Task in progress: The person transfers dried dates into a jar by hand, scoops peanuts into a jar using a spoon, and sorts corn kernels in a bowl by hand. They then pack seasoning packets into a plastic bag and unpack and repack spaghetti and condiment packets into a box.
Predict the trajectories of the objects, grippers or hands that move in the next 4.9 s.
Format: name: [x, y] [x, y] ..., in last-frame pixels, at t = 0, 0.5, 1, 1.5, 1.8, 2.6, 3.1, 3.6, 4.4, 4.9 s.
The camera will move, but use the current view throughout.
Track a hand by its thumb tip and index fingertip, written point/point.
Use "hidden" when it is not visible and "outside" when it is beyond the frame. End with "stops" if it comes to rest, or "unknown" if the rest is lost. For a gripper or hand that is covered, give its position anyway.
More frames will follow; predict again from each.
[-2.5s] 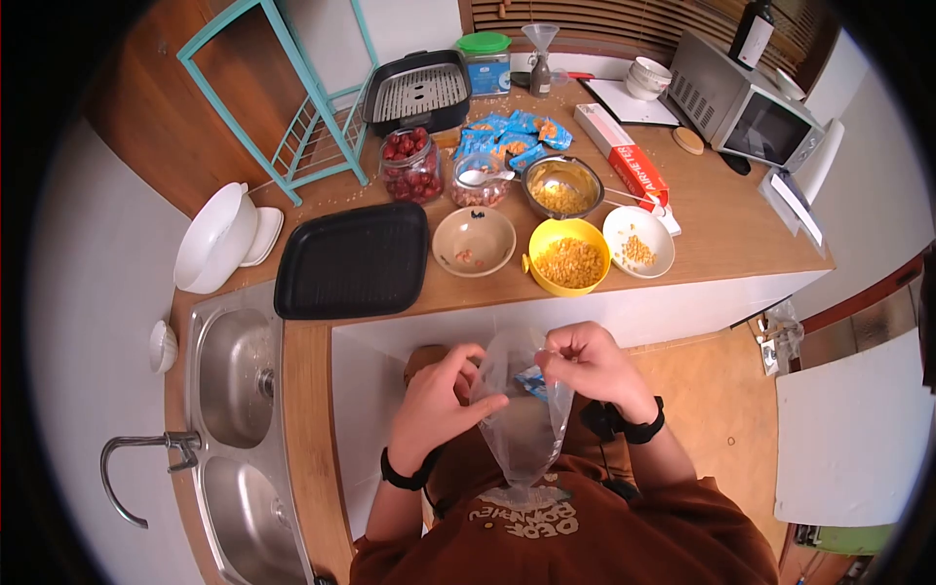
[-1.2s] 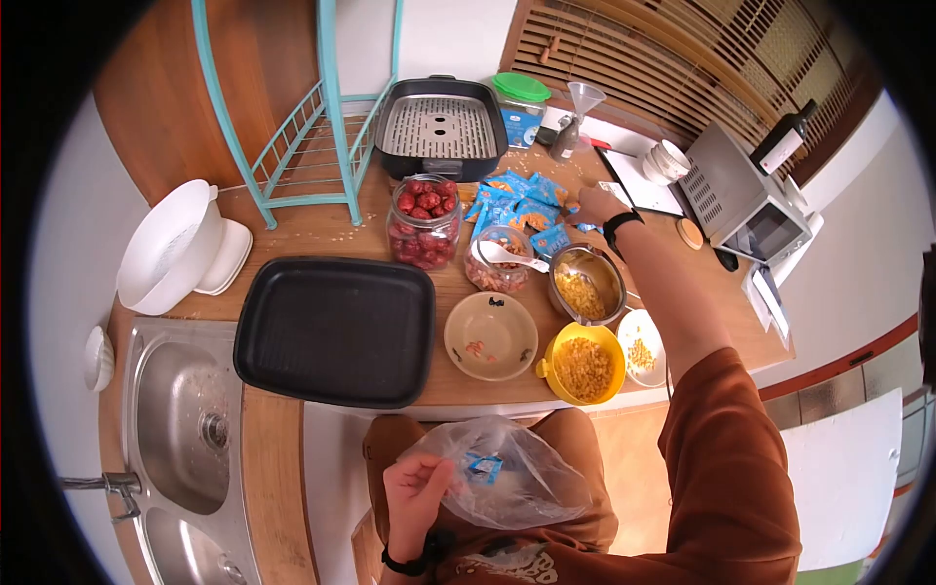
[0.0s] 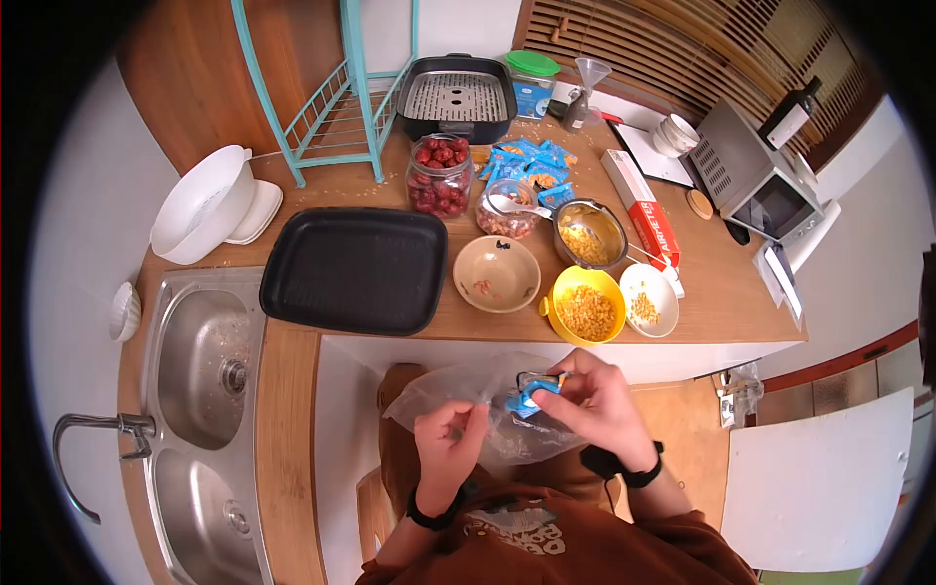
clear plastic bag: [490, 412] [526, 423] [512, 415] [485, 397] [482, 397] [513, 434] [520, 441] [524, 429] [500, 387] [520, 405]
blue seasoning packet: [515, 152] [515, 152] [515, 152] [512, 152] [512, 150] [519, 418] [502, 432] [482, 426] hidden hidden
blue seasoning packet: [556, 195] [556, 195] [556, 195] [556, 195] [556, 195] [556, 195] [556, 195] [556, 195] [557, 195] [593, 173]
left hand: [483, 409]/[482, 415] [489, 417]/[489, 427] [470, 413]/[472, 420] [455, 402]/[458, 409] [453, 403]/[457, 409] [470, 422]/[472, 429] [472, 429]/[474, 438] [456, 414]/[455, 429] [457, 394]/[460, 402] [463, 399]/[466, 411]
right hand: [537, 396]/[557, 387] [554, 404]/[561, 409] [533, 167]/[548, 164] [508, 191]/[519, 180] [512, 176]/[523, 163] [553, 436]/[567, 431] [540, 455]/[545, 438] [609, 230]/[610, 221] [552, 201]/[551, 190] [623, 170]/[634, 177]

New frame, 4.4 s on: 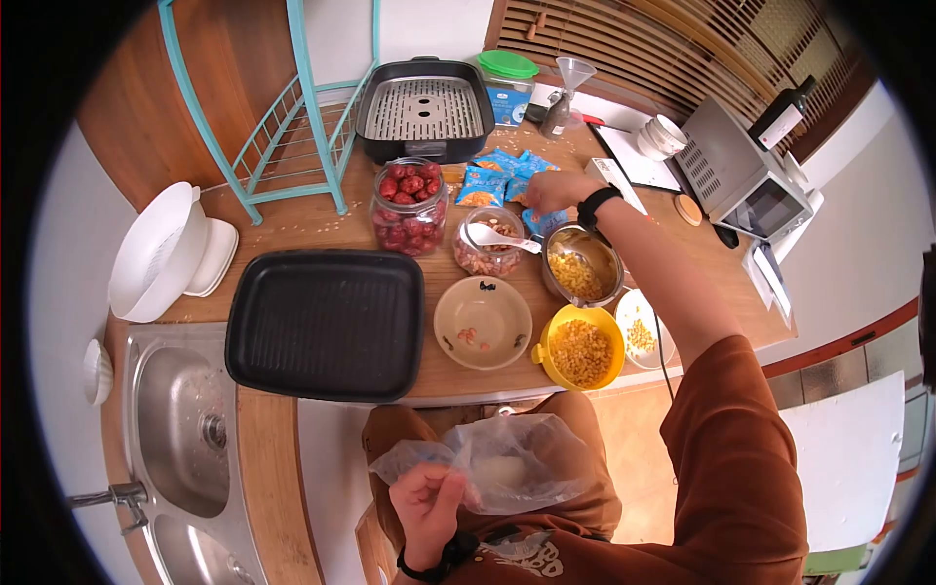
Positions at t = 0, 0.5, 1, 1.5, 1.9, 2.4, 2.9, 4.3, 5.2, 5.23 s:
clear plastic bag: [500, 462] [524, 479] [529, 504] [527, 505] [508, 479] [465, 448] [483, 471] [536, 497] [495, 430] [495, 432]
blue seasoning packet: [543, 218] [595, 216] [515, 496] [496, 506] hidden hidden hidden hidden hidden hidden
blue seasoning packet: [481, 189] [481, 189] [481, 189] [481, 189] [481, 189] [481, 189] [488, 180] [509, 504] hidden hidden
left hand: [454, 474]/[459, 481] [462, 481]/[467, 491] [475, 502]/[481, 512] [473, 508]/[480, 522] [461, 494]/[466, 504] [451, 471]/[453, 481] [459, 486]/[463, 493] [478, 502]/[479, 518] [470, 453]/[470, 464] [470, 454]/[470, 464]
right hand: [536, 223]/[534, 209] [635, 211]/[646, 217] [560, 504]/[563, 501] [625, 355]/[622, 353] [506, 161]/[513, 150] [486, 209]/[493, 172] [495, 187]/[504, 162] [593, 251]/[591, 238] [539, 190]/[547, 173] [539, 191]/[547, 174]

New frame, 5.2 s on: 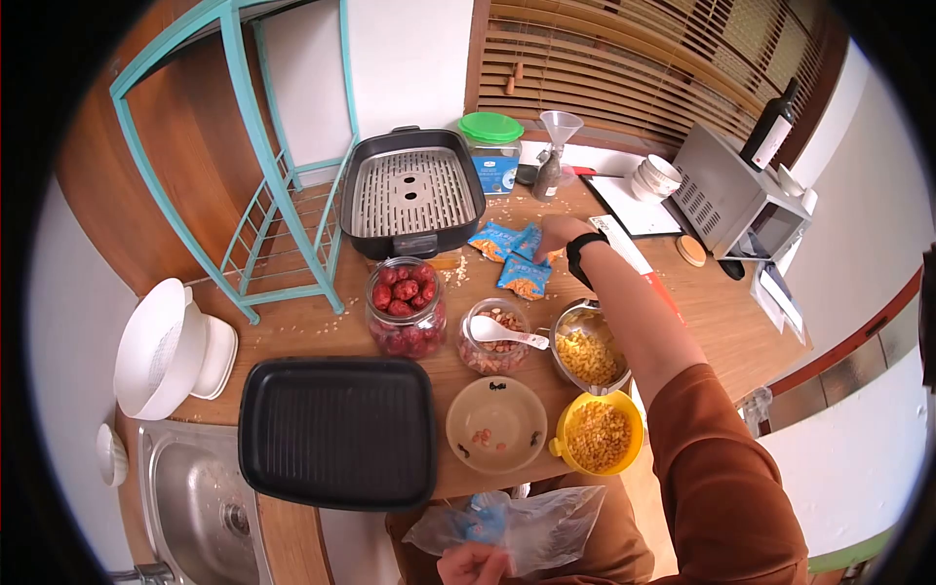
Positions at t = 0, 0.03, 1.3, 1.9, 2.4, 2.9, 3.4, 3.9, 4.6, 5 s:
clear plastic bag: [519, 528] [519, 530] outside outside [520, 550] [512, 544] [553, 582] outside outside [548, 575]
blue seasoning packet: [531, 241] [530, 242] outside [552, 584] hidden hidden hidden hidden hidden hidden
blue seasoning packet: [524, 276] [524, 276] [524, 276] [524, 276] [524, 276] [510, 257] [641, 352] outside outside [557, 575]
left hand: [496, 552]/[497, 561] [496, 553]/[497, 562] outside outside [530, 561]/[533, 569] [533, 556]/[532, 564] [525, 580]/outside outside outside [524, 582]/outside
right hand: [540, 263]/[545, 241] [539, 263]/[545, 242] outside/[596, 573] [618, 500]/[619, 486] [532, 298]/[540, 268] [525, 287]/[534, 267] [652, 388]/[650, 367] outside [631, 574]/[623, 552] [561, 291]/[557, 258]

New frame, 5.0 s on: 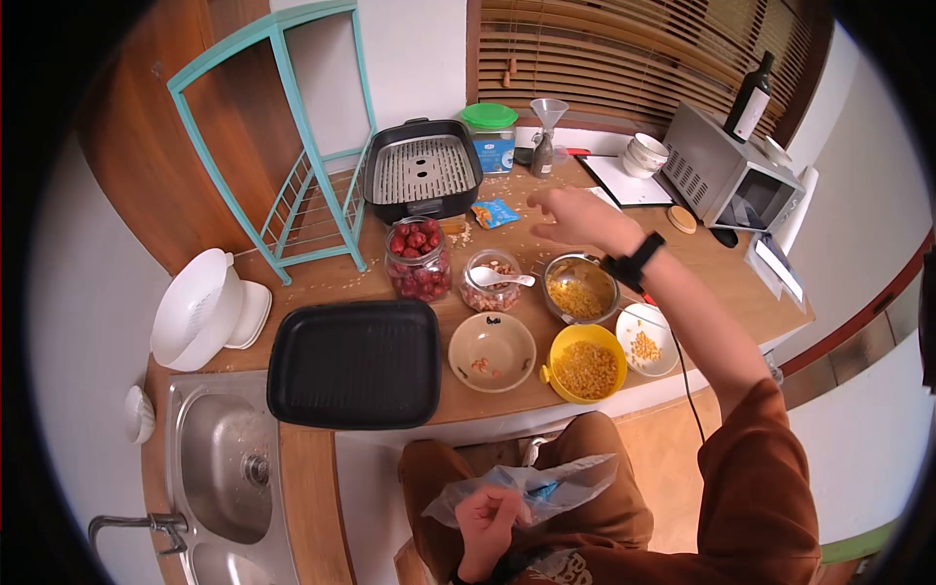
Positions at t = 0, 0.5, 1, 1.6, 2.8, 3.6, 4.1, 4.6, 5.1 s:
clear plastic bag: [534, 490] [518, 463] [514, 462] [544, 483] [528, 509] [539, 496] [505, 371] [520, 164] [489, 214]
blue seasoning packet: [494, 214] [485, 217] [488, 213] [588, 306] [545, 534] hidden hidden hidden hidden
left hand: [511, 495]/[515, 502] [507, 476]/[508, 483] [503, 470]/[505, 479] [508, 488]/[511, 502] [492, 533]/[502, 543] [575, 535]/[550, 475] [521, 343]/[533, 341] [537, 118]/[543, 127] [514, 204]/[504, 211]
right hand: [540, 234]/[536, 210] [502, 236]/[482, 211] [498, 215]/[493, 209] [615, 322]/[600, 303] [579, 527]/[588, 442] [568, 531]/[550, 526] [701, 472]/[728, 397] [743, 395]/[734, 368] [718, 391]/[713, 378]

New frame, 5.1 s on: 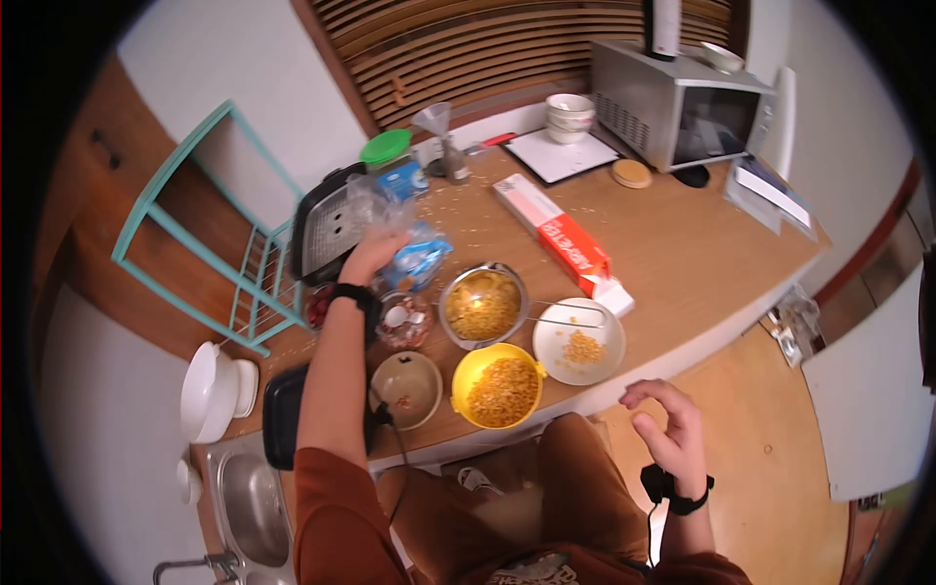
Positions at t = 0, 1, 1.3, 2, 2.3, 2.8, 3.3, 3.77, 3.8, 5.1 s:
clear plastic bag: [405, 246] [431, 251] stops
red and white spaghetti box: [559, 237] [558, 231] [554, 227] [563, 206] [563, 206] [560, 216] [509, 266] [329, 445] [325, 451] [269, 441]
left hand: [408, 237]/[404, 244] [424, 284]/[416, 245] [406, 295]/[402, 250] [533, 315]/[543, 302] [552, 258]/[557, 255] [554, 209]/[564, 222] [488, 252]/[521, 248] [263, 459]/[298, 426] [259, 469]/[292, 429] [272, 562]/[220, 439]
right hand: [631, 415]/[630, 395] [587, 279]/[600, 253] [578, 280]/[593, 244] [596, 206]/[592, 214] [584, 196]/[576, 218] [610, 206]/[588, 214] [617, 308]/[563, 316] [374, 572]/[364, 547] [370, 576]/[356, 552] [392, 509]/[370, 500]

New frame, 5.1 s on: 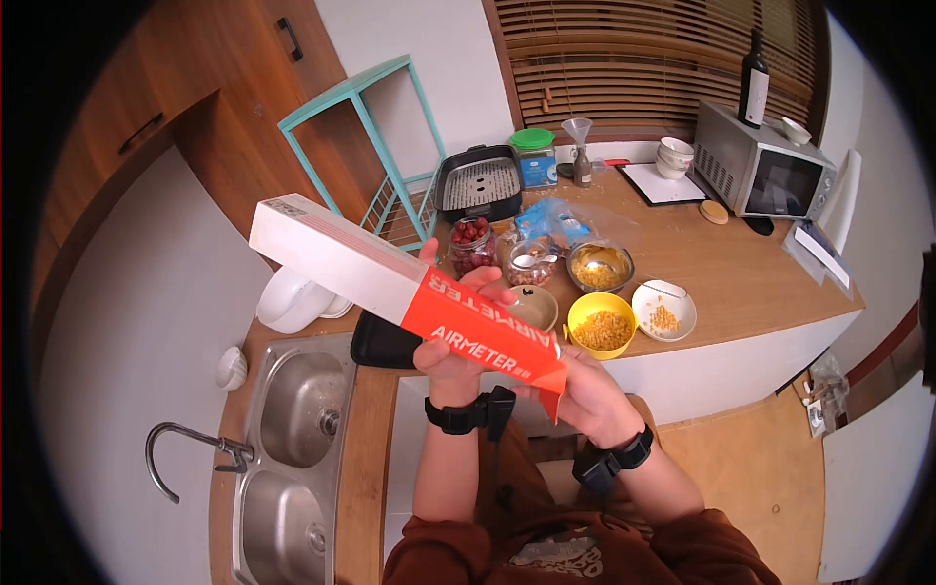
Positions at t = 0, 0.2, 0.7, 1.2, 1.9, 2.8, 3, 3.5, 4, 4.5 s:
red and white spaghetti box: [417, 297] [414, 295] [425, 343] [429, 354] [400, 379] [396, 378] [403, 358] [501, 276] [510, 260] [503, 278]
spaghetti pack with yellow condiment packets: hidden hidden hidden hidden [502, 335] [515, 338] [526, 323] [637, 269] [679, 262] [682, 263]
left hand: [431, 351]/[431, 241] [430, 361]/[441, 240] [387, 351]/[402, 293] [392, 360]/[411, 324] [362, 393]/[375, 357] [357, 396]/[368, 360] [366, 375]/[376, 339] [466, 278]/[481, 253] [473, 265]/[482, 244] [460, 282]/[474, 259]
right hand: [542, 347]/[519, 344] [542, 365]/[516, 359] [542, 359]/[527, 351] [509, 337]/[502, 333] [517, 314]/[514, 319] [544, 305]/[538, 305] [555, 292]/[546, 295] [686, 252]/[677, 254] [752, 266]/[742, 266] [733, 273]/[728, 274]

